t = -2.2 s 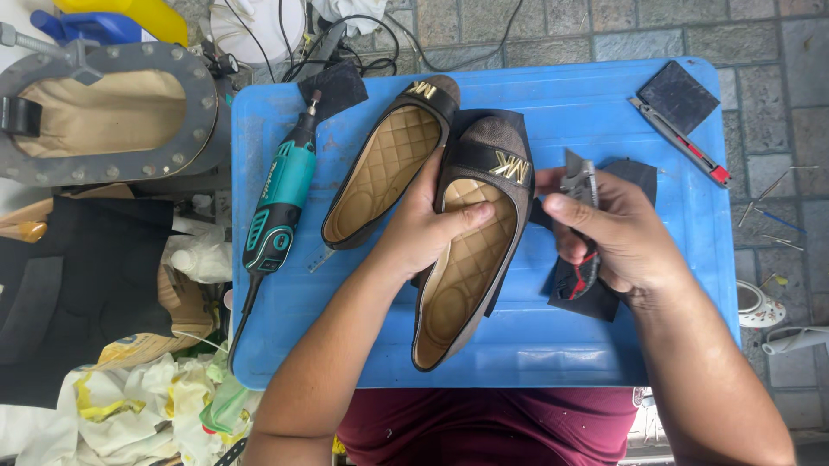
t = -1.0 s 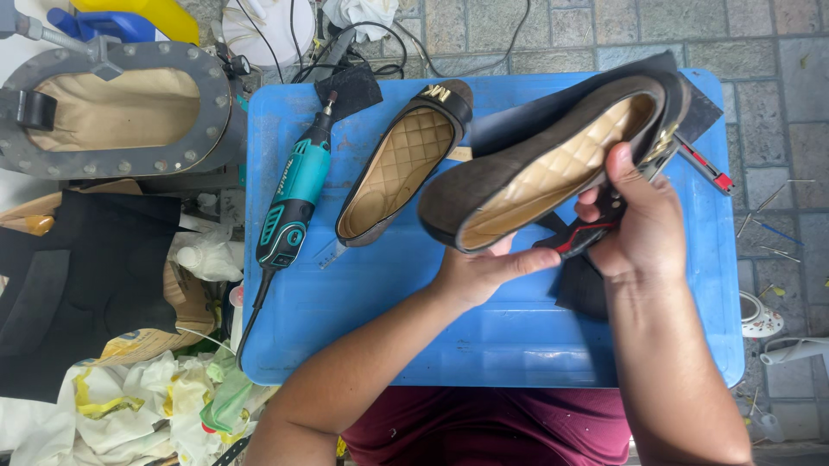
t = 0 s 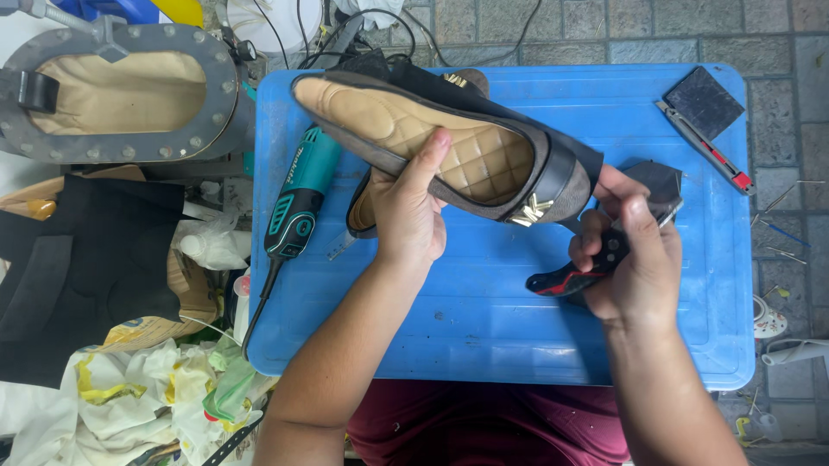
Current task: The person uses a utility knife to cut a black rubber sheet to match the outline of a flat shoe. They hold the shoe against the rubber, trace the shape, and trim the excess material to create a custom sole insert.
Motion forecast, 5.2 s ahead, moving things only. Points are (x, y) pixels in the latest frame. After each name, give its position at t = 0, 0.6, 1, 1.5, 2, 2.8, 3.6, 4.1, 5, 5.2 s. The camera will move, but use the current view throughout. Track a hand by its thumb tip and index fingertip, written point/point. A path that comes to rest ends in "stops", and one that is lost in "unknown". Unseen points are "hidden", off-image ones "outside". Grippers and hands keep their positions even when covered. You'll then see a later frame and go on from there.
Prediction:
brown flat shoe with gold MK logo: (443, 149) (440, 151) (460, 171) (474, 175) (479, 179) (486, 184) (494, 201) (496, 201) (502, 212) (504, 215)
folding utility knife with red and black handle: (609, 252) (578, 271) (550, 224) (550, 237) (556, 242) (552, 242) (560, 243) stops
black rubber sole sheet: (486, 110) (488, 148) (506, 202) (523, 208) (531, 215) (535, 214) (543, 235) (544, 238) (549, 255) (552, 258)
left hand: (440, 140)/(425, 113) (446, 157)/(445, 120) (469, 174)/(475, 134) (483, 185)/(469, 122) (493, 202)/(469, 123) (501, 204)/(476, 123) (508, 214)/(493, 142) (510, 219)/(493, 144) (514, 224)/(501, 151) (517, 226)/(506, 154)
right hand: (637, 202)/(606, 173) (523, 276)/(538, 248) (548, 237)/(533, 201) (546, 254)/(537, 215) (554, 263)/(538, 224) (544, 262)/(532, 220) (552, 257)/(536, 226) (557, 258)/(533, 227) (565, 253)/(540, 219) (560, 254)/(541, 221)

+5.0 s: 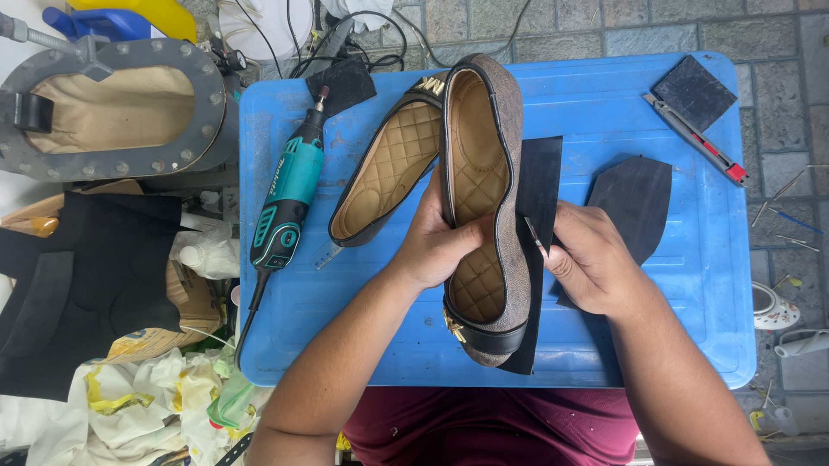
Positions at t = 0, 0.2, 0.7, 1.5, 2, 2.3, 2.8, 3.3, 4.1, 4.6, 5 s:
brown flat shoe with gold MK logo: (484, 211) (487, 215) (491, 223) (495, 230) (498, 234) (500, 237) (503, 239) (510, 250) (505, 237) (513, 234) (518, 216)
folding utility knife with red and black handle: (540, 243) (542, 243) (544, 242) (546, 240) (545, 233) (545, 230) (551, 209) (557, 188) (561, 175) (577, 190) (581, 199)
black rubber sole sheet: (534, 252) (536, 256) (539, 264) (543, 270) (545, 276) (546, 280) (547, 281) (553, 291) (549, 281) (553, 276) (560, 270)
pointed black rubber offcut: hidden hidden hidden hidden hidden hidden hidden (588, 188) (594, 121) stops
left hand: (497, 223)/(481, 149) (500, 225)/(486, 152) (504, 230)/(502, 175) (506, 237)/(513, 195) (512, 240)/(517, 200) (513, 244)/(522, 206) (518, 242)/(526, 213) (526, 248)/(537, 228) (518, 239)/(532, 206) (521, 241)/(514, 176) (499, 194)/(494, 143)
right hand: (543, 251)/(520, 218) (539, 253)/(522, 219) (532, 244)/(526, 220) (533, 227)/(537, 205) (535, 223)/(545, 210) (539, 220)/(544, 203) (542, 212)/(550, 197) (547, 204)/(551, 171) (553, 187)/(557, 159) (581, 204)/(566, 161) (561, 195)/(557, 164)

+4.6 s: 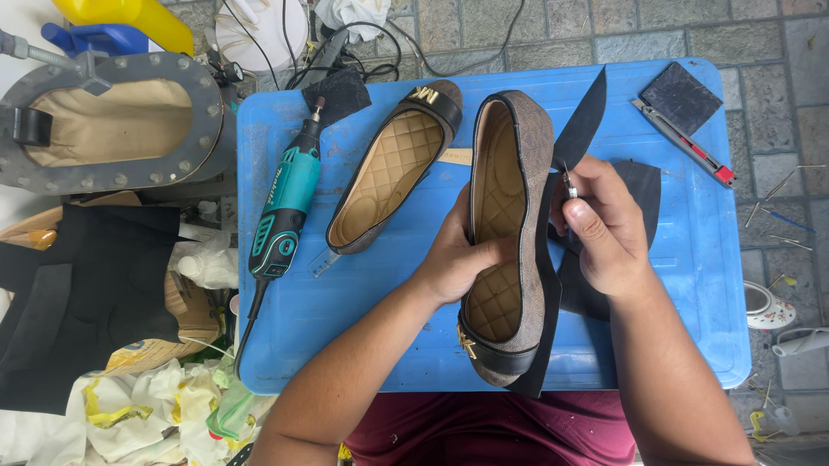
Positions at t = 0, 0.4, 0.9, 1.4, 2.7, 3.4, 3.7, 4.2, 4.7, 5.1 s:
brown flat shoe with gold MK logo: (508, 238) (512, 221) (458, 230) (414, 258) stops
folding utility knife with red and black handle: (570, 194) (574, 202) (652, 161) (566, 203) (539, 227) (537, 222) (531, 222) (576, 228) (592, 219) (597, 209)
black rubber sole sheet: (549, 278) (556, 273) (582, 233) (525, 267) (506, 321) (503, 325) (490, 326) (452, 209) (468, 184) (465, 162)
pointed black rubber offcut: (583, 119) (583, 125) (582, 132) (582, 140) (574, 250) (571, 250) (564, 253) (596, 316) stops
left hand: (517, 244)/(508, 181) (493, 199)/(488, 149) (437, 196)/(433, 152) (522, 216)/(495, 155) (513, 223)/(506, 206) (513, 222)/(507, 206) (512, 221)/(505, 203) (393, 144)/(369, 123) (421, 151)/(361, 105) (520, 217)/(518, 201)
right hand: (574, 207)/(558, 166) (554, 199)/(550, 169) (626, 172)/(620, 141) (542, 213)/(529, 177) (538, 243)/(532, 200) (533, 238)/(529, 202) (527, 234)/(524, 201) (566, 190)/(565, 153) (551, 211)/(557, 167) (558, 207)/(572, 160)

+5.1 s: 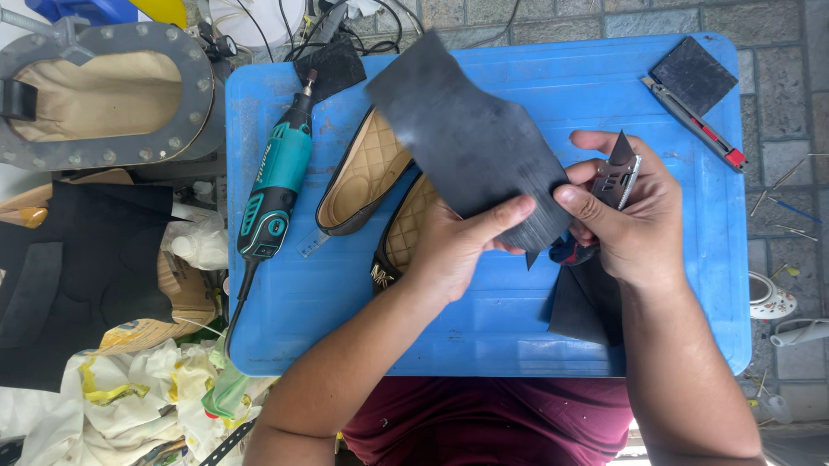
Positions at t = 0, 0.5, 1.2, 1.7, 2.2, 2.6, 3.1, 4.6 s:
folding utility knife with red and black handle: (606, 194) (559, 213) (555, 226) (556, 226) (554, 224) (557, 224) (560, 228) (574, 231)
black rubber sole sheet: (469, 142) (445, 150) (447, 164) (448, 167) (421, 170) (427, 174) (429, 177) (462, 182)
left hand: (525, 201)/(523, 184) (495, 181)/(495, 169) (514, 216)/(517, 205) (513, 215)/(518, 209) (512, 224)/(514, 214) (517, 229)/(518, 220) (524, 235)/(522, 227) (542, 271)/(544, 242)
right hand: (565, 191)/(581, 142) (552, 233)/(563, 151) (543, 248)/(548, 164) (547, 249)/(545, 166) (544, 247)/(543, 182) (551, 249)/(553, 198) (555, 250)/(556, 204) (576, 242)/(561, 203)

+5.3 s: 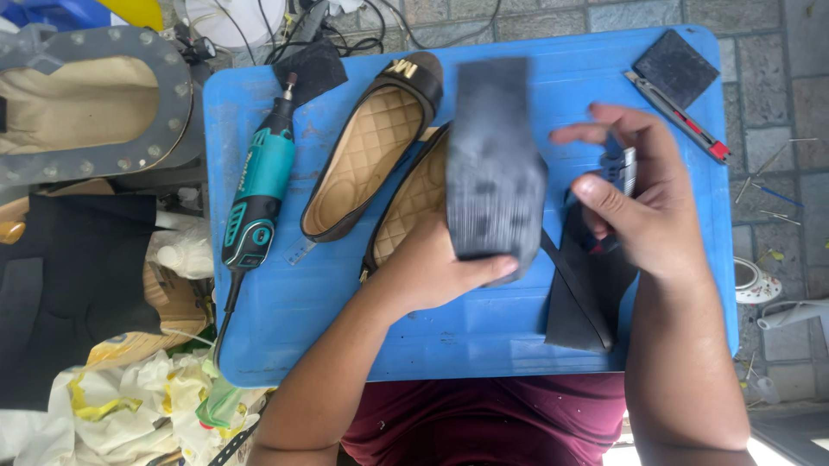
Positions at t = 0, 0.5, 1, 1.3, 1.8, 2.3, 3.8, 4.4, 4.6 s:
folding utility knife with red and black handle: (611, 188) (768, 232) (803, 264) (793, 253) (780, 244) (734, 207) (707, 178) stops
black rubber sole sheet: (495, 175) (646, 250) (747, 246) (744, 241) (714, 237) (653, 218) (566, 264) stops
black rubber sole sheet: (589, 272) (589, 272) (589, 272) (589, 272) (600, 258) (521, 200) (591, 178) (574, 178) (573, 180)
long black rubber offcut strip: (551, 249) (542, 227) (534, 205) (553, 277) (516, 167) (516, 167) (516, 167) (510, 203) (504, 298)
pointed black rubber offcut: hidden hidden hidden hidden (470, 249) (470, 249) (470, 249) (502, 276) (443, 331)
left hand: (516, 267)/(512, 228) (551, 202)/(559, 175) (572, 250)/(592, 240) (524, 257)/(534, 254) (604, 264)/(586, 185) (501, 161)/(499, 147) (556, 245)/(552, 216) (511, 285)/(496, 258) (458, 334)/(446, 317)
right hand: (582, 180)/(600, 118) (661, 230)/(646, 202) (709, 242)/(729, 231) (710, 230)/(734, 198) (721, 225)/(735, 189) (690, 195)/(695, 151) (643, 200)/(631, 158) (595, 183)/(628, 136) (590, 185)/(604, 165)

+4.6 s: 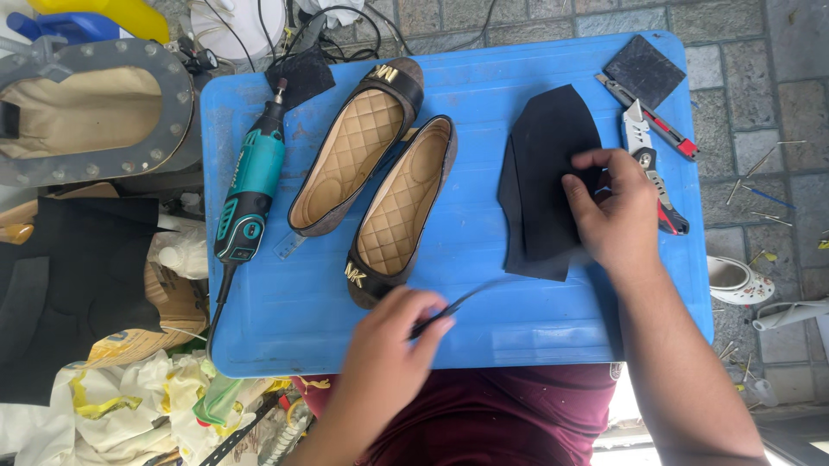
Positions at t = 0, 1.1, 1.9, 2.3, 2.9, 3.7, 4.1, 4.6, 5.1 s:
brown flat shoe with gold MK logo: (355, 146) (355, 146) (355, 146) (355, 146) (355, 146) (350, 131) (447, 175) (438, 208) (455, 198)
black rubber sole sheet: (554, 175) (550, 159) (539, 201) (544, 196) (550, 219) (581, 156) (514, 186) (468, 196) (498, 193)
left hand: (442, 324)/(430, 308) (492, 247)/(470, 193) (506, 275)/(487, 274) (516, 272)/(496, 263) (518, 249)/(510, 196) (332, 189)/(317, 172) (352, 172)/(375, 175) (374, 185)/(399, 191) (374, 190)/(392, 200)
right hand: (571, 179)/(583, 160) (560, 200)/(601, 151) (574, 188)/(592, 163) (563, 190)/(584, 143) (596, 188)/(598, 155) (605, 183)/(629, 152) (537, 231)/(537, 132) (512, 242)/(446, 151) (503, 228)/(586, 87)

